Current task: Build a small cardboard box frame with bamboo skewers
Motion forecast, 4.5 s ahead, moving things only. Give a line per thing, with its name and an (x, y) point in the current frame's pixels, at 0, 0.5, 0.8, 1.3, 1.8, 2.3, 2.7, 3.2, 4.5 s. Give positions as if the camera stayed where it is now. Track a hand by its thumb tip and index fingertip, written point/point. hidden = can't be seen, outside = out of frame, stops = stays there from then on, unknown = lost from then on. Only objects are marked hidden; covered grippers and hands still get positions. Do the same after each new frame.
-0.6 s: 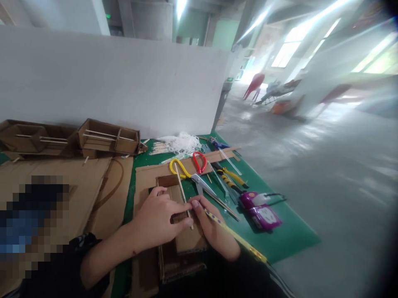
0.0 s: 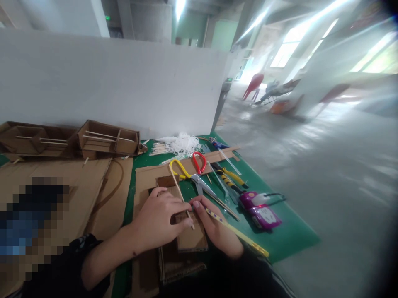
yellow patterned pencil: (233, 231) (259, 223) (272, 221) (238, 210) (233, 213) (232, 212) (232, 213) (233, 214) (256, 217)
bamboo skewer: (183, 199) (188, 192) (179, 209) (160, 247) (152, 255) (145, 221) (147, 226) (147, 226) (145, 228)
small cardboard box: (192, 234) (213, 219) (218, 221) (198, 220) (195, 223) stops
left hand: (191, 219)/(194, 212) (173, 205)/(179, 210) (140, 229)/(153, 233) (138, 244)/(149, 218) (171, 245)/(176, 243) (172, 225)/(173, 230) (176, 219)/(178, 224) (176, 218)/(179, 223) (176, 222)/(180, 226)
right hand: (195, 202)/(191, 210) (216, 192)/(212, 200) (223, 191)/(217, 198) (197, 189)/(194, 199) (195, 193)/(192, 203) (195, 195)/(192, 204) (195, 195)/(192, 204) (195, 194)/(191, 203) (216, 193)/(203, 219)

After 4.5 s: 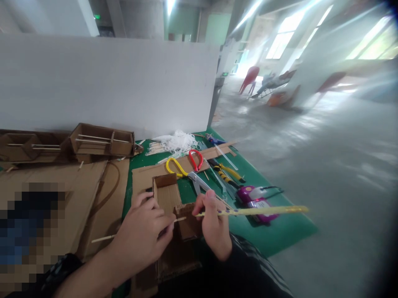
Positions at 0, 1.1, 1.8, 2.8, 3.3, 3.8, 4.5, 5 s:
yellow patterned pencil: (249, 212) (244, 208) (233, 209) (232, 208) (249, 216) (231, 221) (231, 227) (236, 241)
bamboo skewer: (139, 229) (139, 232) (139, 232) (138, 232) (138, 232) (138, 223) (179, 187) (179, 194)
small cardboard box: (190, 222) (189, 222) (187, 224) (188, 224) (189, 222) (192, 221) (193, 221) (196, 228)
left hand: (171, 221)/(176, 225) (171, 223)/(177, 226) (171, 222)/(175, 227) (171, 222)/(176, 227) (170, 222)/(173, 228) (170, 217)/(175, 221) (179, 156)/(179, 158) unknown
right hand: (209, 190)/(197, 217) (206, 191)/(198, 220) (186, 197)/(191, 219) (185, 197)/(190, 218) (202, 188)/(196, 212) (196, 194)/(191, 191) (196, 197)/(188, 199) (195, 211)/(192, 206)

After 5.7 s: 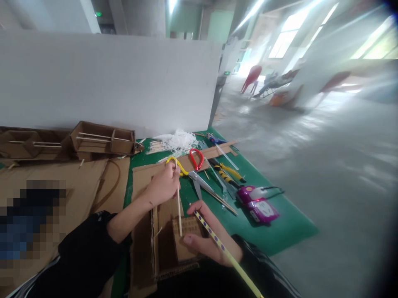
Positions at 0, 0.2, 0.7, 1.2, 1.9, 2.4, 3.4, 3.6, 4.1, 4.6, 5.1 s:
yellow patterned pencil: (224, 249) (224, 250) (220, 250) (221, 250) (221, 251) (222, 251) (240, 236) (229, 227) (227, 232) (228, 231) (228, 229)
left hand: (179, 167)/(179, 169) (178, 170)/(176, 159) (177, 177)/(180, 177) (178, 177)/(181, 181) (176, 178)/(178, 181) stops
right hand: (185, 236)/(190, 216) (185, 236)/(190, 217) (189, 221)/(189, 217) (189, 222)/(189, 217) (188, 223)/(188, 217) (186, 224)/(188, 216) (184, 218)/(190, 244) (175, 214)/(192, 239) (174, 216)/(193, 238) (176, 214)/(195, 236) (177, 213)/(195, 235)

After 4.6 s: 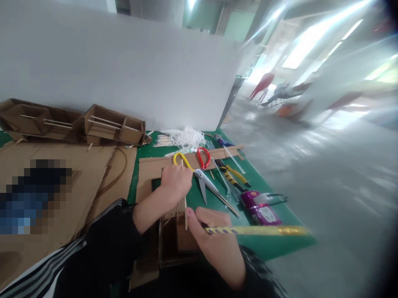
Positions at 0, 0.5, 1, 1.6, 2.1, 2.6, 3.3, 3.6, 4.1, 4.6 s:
yellow patterned pencil: (244, 230) (245, 228) (247, 222) (244, 225) stops

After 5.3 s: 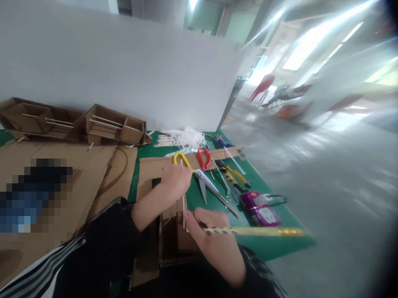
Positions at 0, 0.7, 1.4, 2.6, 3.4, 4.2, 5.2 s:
yellow patterned pencil: (241, 232) (241, 233) (241, 233) (239, 232) (267, 230) (247, 226) (244, 223)
small cardboard box: (189, 233) (189, 233) (189, 233) (189, 233) (193, 231) (177, 230) (177, 231)
right hand: (187, 210)/(206, 233) (183, 213)/(202, 235) (184, 211)/(202, 233) (181, 212)/(201, 232) (221, 198)/(209, 226) (221, 206)/(200, 234) (224, 206)/(201, 236)

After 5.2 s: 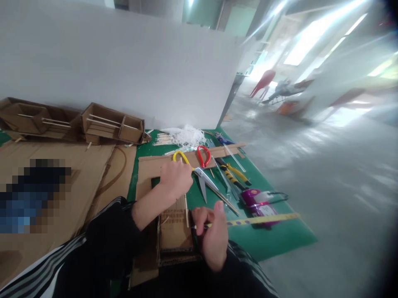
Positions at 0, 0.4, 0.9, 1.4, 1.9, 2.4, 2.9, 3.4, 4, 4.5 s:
yellow patterned pencil: (244, 222) (249, 223) (250, 222) (247, 220) (248, 223) (250, 225) (251, 220) (241, 208) (239, 211) (239, 212)
right hand: (224, 205)/(200, 235) (219, 202)/(197, 237) (215, 201)/(199, 236) (214, 200)/(201, 236) (214, 201)/(196, 236) (214, 202)/(201, 237) (201, 199)/(195, 237) (194, 194)/(197, 233) (186, 198)/(193, 235) (186, 200)/(193, 236)

